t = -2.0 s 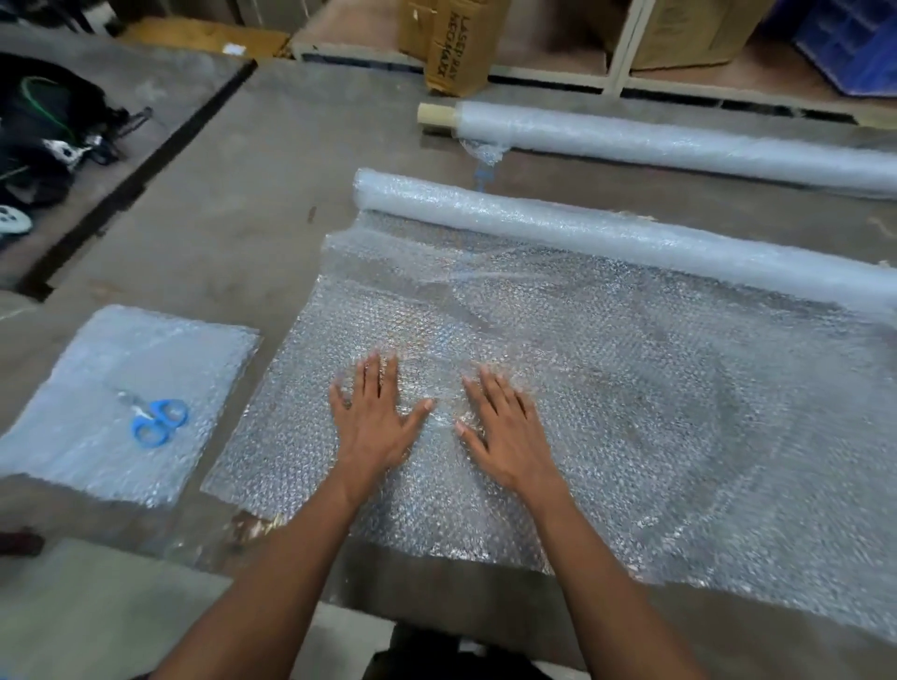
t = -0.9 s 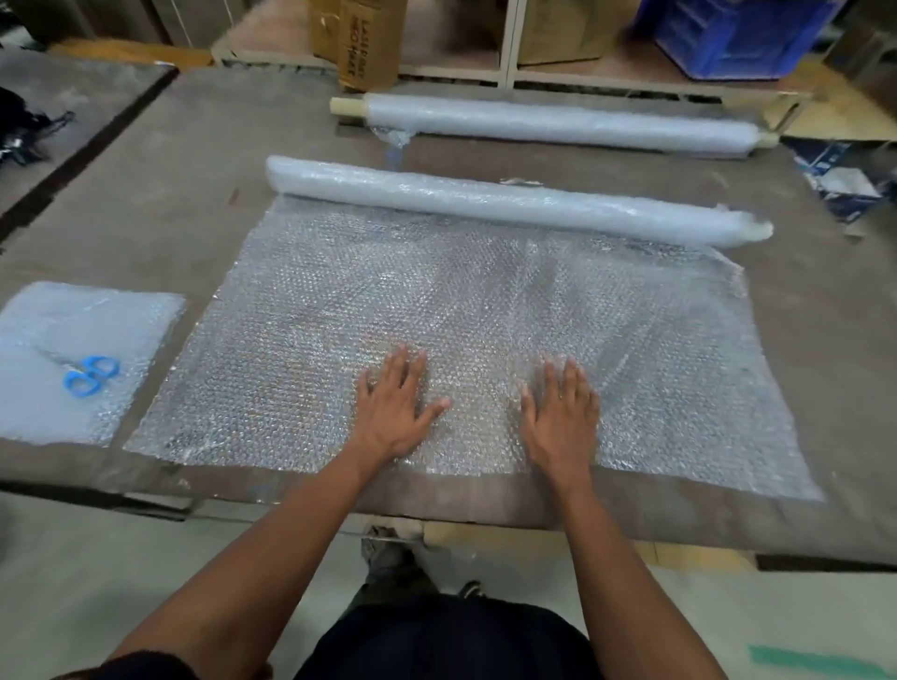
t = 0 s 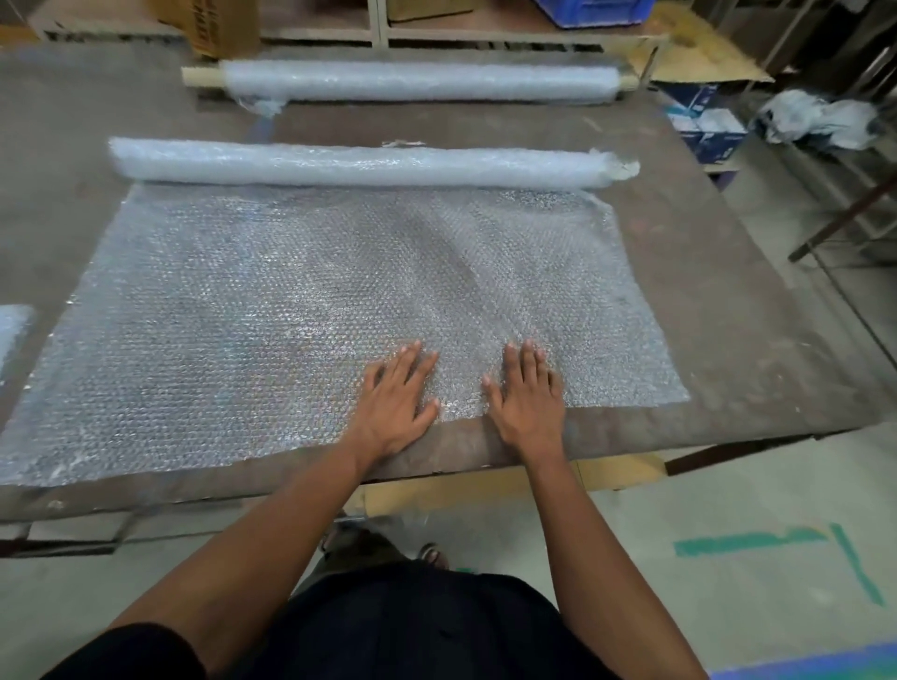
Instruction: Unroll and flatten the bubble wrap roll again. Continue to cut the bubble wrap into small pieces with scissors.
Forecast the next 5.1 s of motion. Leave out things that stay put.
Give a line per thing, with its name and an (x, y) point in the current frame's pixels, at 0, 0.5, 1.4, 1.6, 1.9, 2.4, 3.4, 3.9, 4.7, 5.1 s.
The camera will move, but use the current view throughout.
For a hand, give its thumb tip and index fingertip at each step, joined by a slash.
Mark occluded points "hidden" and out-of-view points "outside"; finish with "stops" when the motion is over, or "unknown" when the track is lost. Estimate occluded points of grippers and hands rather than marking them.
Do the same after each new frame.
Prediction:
small bubble wrap square: (10, 334) (10, 334) (10, 334) (10, 334) (10, 334) (10, 334) (10, 334) (10, 334) (10, 334) outside
large bubble wrap sheet with roll: (357, 308) (345, 314) (375, 300) stops
left hand: (436, 398)/(433, 351) (460, 409)/(456, 363) (394, 380)/(385, 338) (308, 369)/(285, 327) (169, 378)/(142, 345) outside outside outside outside outside
right hand: (490, 377)/(517, 347) (537, 376)/(555, 351) (453, 332)/(472, 307) (378, 333)/(401, 304) (251, 352)/(261, 315) outside outside outside outside outside

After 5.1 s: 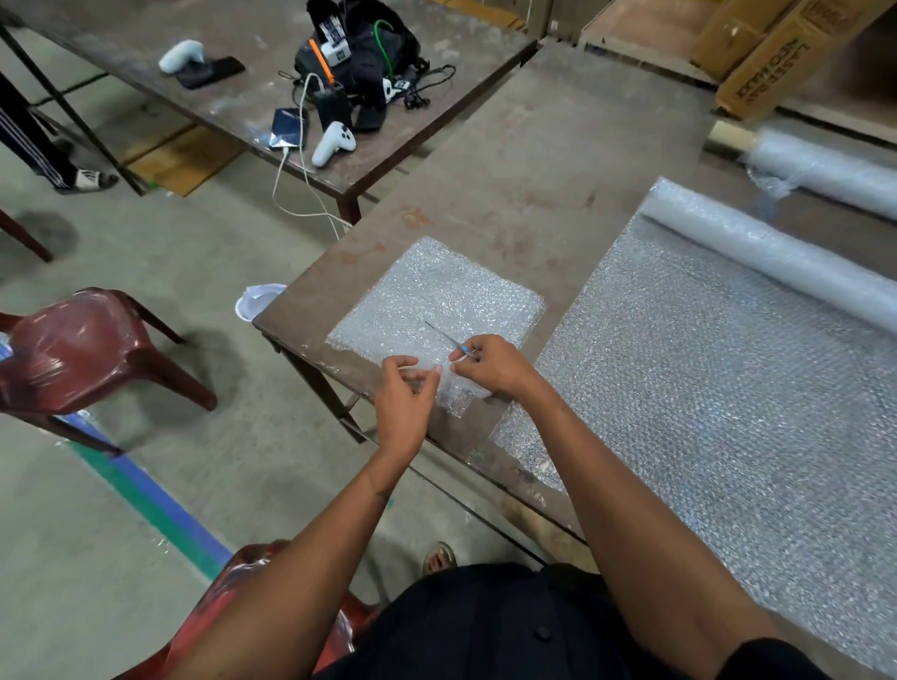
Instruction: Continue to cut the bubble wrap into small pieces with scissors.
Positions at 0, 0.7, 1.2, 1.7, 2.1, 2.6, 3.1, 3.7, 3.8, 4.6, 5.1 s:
blue-handled scissors: (464, 351) (470, 351) (470, 318) (543, 230) (574, 331) (776, 463) outside outside outside outside outside
small bubble wrap square: (436, 320) (437, 320) (438, 306) (473, 282) (507, 275) (613, 402) (769, 549) outside outside outside outside
left hand: (437, 370)/(417, 364) (436, 378)/(433, 382) (458, 379)/(450, 373) (472, 374)/(457, 354) (463, 286)/(503, 301) (719, 404)/(693, 387) outside/(895, 562) outside outside outside outside
right hand: (452, 366)/(456, 365) (459, 362)/(472, 373) (458, 329)/(464, 332) (530, 235)/(538, 248) (562, 348)/(561, 342) (758, 480)/(734, 459) outside/(896, 604) outside outside outside outside

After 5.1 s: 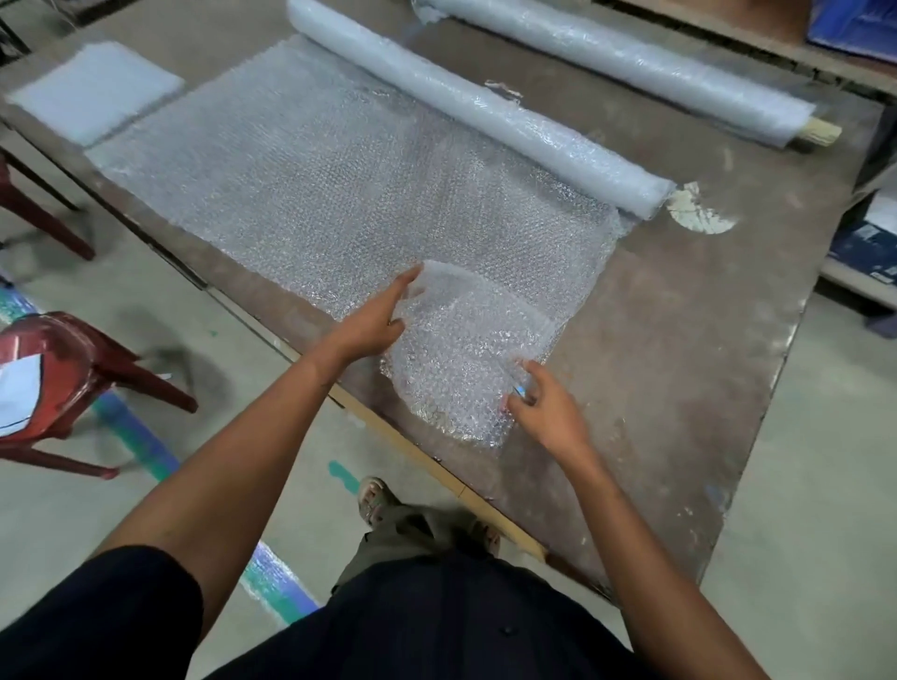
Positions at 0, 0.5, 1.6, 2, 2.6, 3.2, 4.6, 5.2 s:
blue-handled scissors: (520, 387) (553, 367) (554, 351) (562, 347) (552, 368) (533, 395) (499, 325) (553, 305)
left hand: (398, 324)/(421, 269) (440, 304)/(410, 304) (418, 305)/(395, 288) (401, 307)/(391, 301) (405, 332)/(381, 304) (390, 347)/(368, 317) (484, 288)/(490, 304) (534, 271)/(530, 303)
right hand: (503, 399)/(519, 362) (522, 354)/(528, 367) (548, 354)/(555, 355) (553, 347)/(559, 351) (516, 362)/(542, 380) (501, 406)/(527, 396) (493, 311)/(495, 299) (556, 324)/(571, 326)

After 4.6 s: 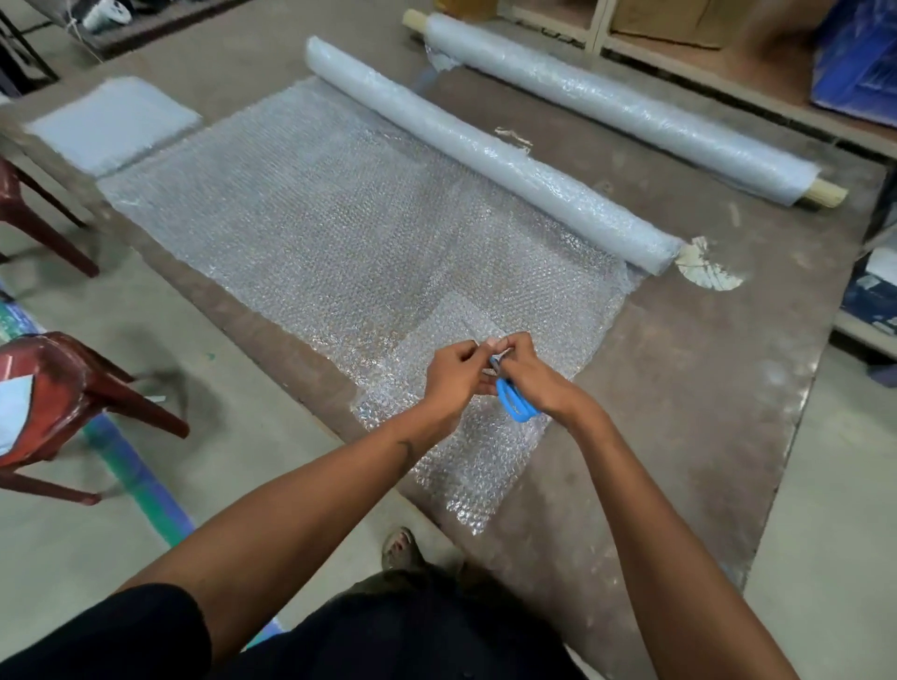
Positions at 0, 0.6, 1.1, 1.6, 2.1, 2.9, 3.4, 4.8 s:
blue-handled scissors: (506, 381) (561, 360) (629, 382) (639, 395) (608, 394) (591, 374) (584, 371) (551, 349)
small bubble wrap square: (455, 414) (455, 414) (455, 400) (456, 397) (457, 393) stops
large bubble wrap sheet with roll: (378, 231) (378, 231) (398, 253) stops
left hand: (491, 342)/(497, 358) (543, 326)/(538, 358) (567, 382)/(551, 381) (559, 382)/(550, 385) (558, 380)/(552, 380) (562, 375)/(553, 375) (563, 374)/(551, 373) (558, 374)/(546, 371)
right hand: (501, 367)/(503, 353) (563, 379)/(579, 381) (628, 381)/(642, 407) (642, 391)/(648, 425) (608, 394)/(618, 419) (596, 371)/(605, 403) (584, 369)/(596, 394) (551, 348)/(561, 372)

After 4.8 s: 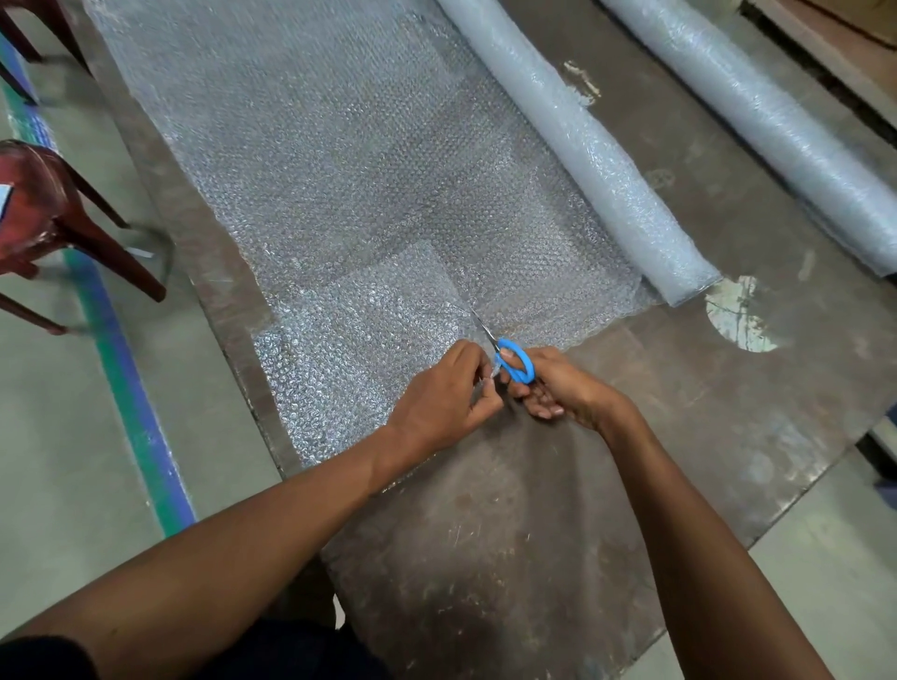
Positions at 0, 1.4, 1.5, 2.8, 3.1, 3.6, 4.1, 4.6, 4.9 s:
blue-handled scissors: (503, 349) (476, 302) (473, 302) (457, 271) (450, 263) (445, 256) (438, 248) (433, 233) (431, 237)
small bubble wrap square: (373, 359) (372, 360) (371, 359) (390, 377) (388, 373) (387, 374) (392, 373) (392, 364) (391, 365)
large bubble wrap sheet with roll: (357, 168) (349, 161) (348, 162) (339, 161) (333, 158) (327, 155) (338, 158) (326, 145) (323, 140)
left hand: (492, 383)/(481, 374) (492, 394)/(484, 382) (490, 392)/(482, 380) (408, 274)/(411, 240) (408, 277)/(412, 241) (406, 234)/(399, 230) (408, 242)/(400, 234) (403, 231)/(396, 227) (398, 233)/(396, 227)
right hand: (503, 348)/(505, 380) (476, 303)/(488, 343) (472, 305)/(484, 338) (455, 267)/(459, 306) (451, 266)/(462, 298) (448, 253)/(450, 293) (436, 240)/(440, 273) (434, 232)/(440, 270) (433, 241)/(437, 266)

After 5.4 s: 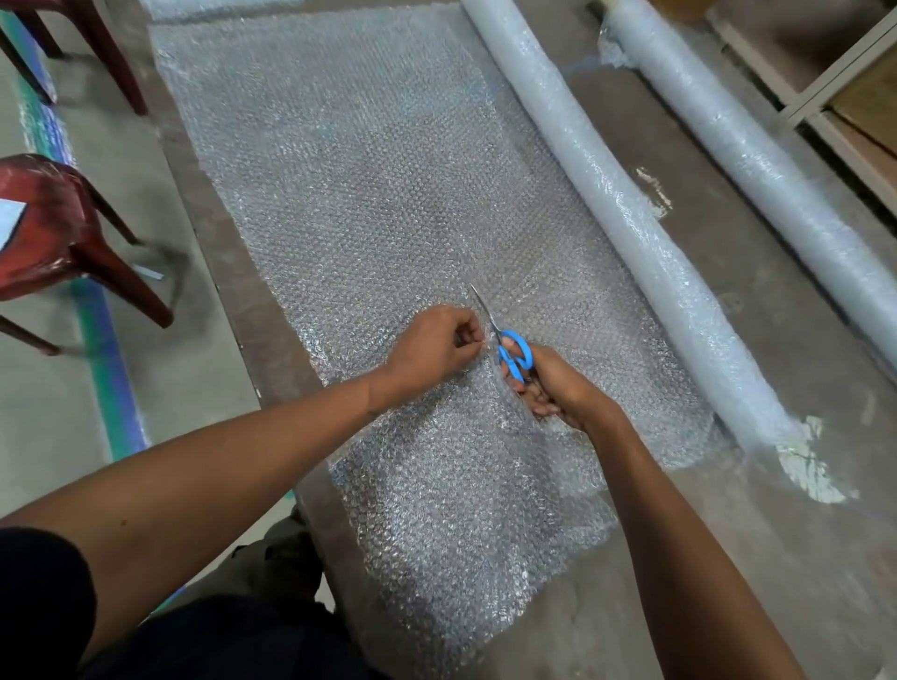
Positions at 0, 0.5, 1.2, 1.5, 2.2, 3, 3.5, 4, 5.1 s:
blue-handled scissors: (503, 341) (493, 324) (487, 309) (480, 311) (494, 311) (477, 298) (462, 279) (459, 284) (439, 232)
large bubble wrap sheet with roll: (421, 250) (417, 246) (414, 241) (413, 240) (413, 239) (411, 240) (407, 232) (399, 224) (395, 205)
left hand: (475, 347)/(476, 344) (473, 348)/(471, 344) (471, 335)/(464, 331) (459, 335)/(456, 331) (444, 328)/(439, 322) (450, 336)/(444, 331) (446, 306)/(430, 303) (409, 273)/(403, 269) (407, 266)/(403, 263)
right hand: (508, 339)/(502, 375) (501, 321)/(494, 361) (490, 306)/(493, 346) (486, 315)/(489, 347) (502, 308)/(492, 352) (482, 292)/(478, 332) (468, 276)/(463, 308) (464, 280)/(468, 310) (442, 226)/(438, 268)

